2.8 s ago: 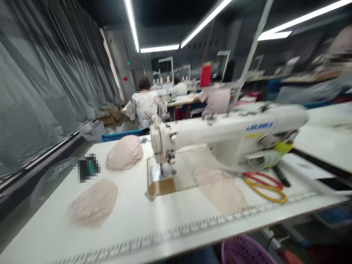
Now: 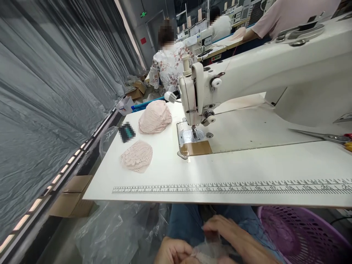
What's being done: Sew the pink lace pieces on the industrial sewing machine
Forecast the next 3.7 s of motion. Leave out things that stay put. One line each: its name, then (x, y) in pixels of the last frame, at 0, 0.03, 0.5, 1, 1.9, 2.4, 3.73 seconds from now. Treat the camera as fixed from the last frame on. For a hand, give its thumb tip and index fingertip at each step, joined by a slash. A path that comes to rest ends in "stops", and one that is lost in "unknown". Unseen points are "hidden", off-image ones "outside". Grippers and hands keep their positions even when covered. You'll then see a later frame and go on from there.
pink lace piece with sheer lining: hidden hidden (191, 261) outside outside outside outside

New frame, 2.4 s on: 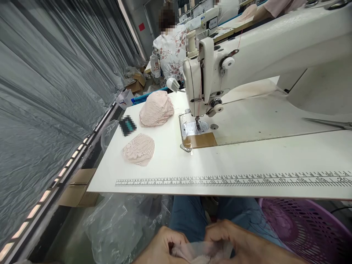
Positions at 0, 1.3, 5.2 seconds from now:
pink lace piece with sheer lining: (201, 254) (204, 259) (196, 244)
left hand: outside outside (200, 261)/(199, 255)
right hand: outside/(212, 260) outside unknown

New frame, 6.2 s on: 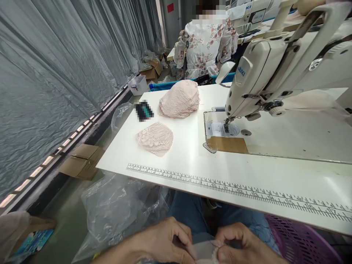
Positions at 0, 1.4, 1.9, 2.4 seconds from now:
pink lace piece with sheer lining: (205, 251) (204, 254) (196, 241) (166, 143)
left hand: outside/(203, 263) outside/(204, 263) (188, 259)/(193, 254) (149, 149)/(167, 145)

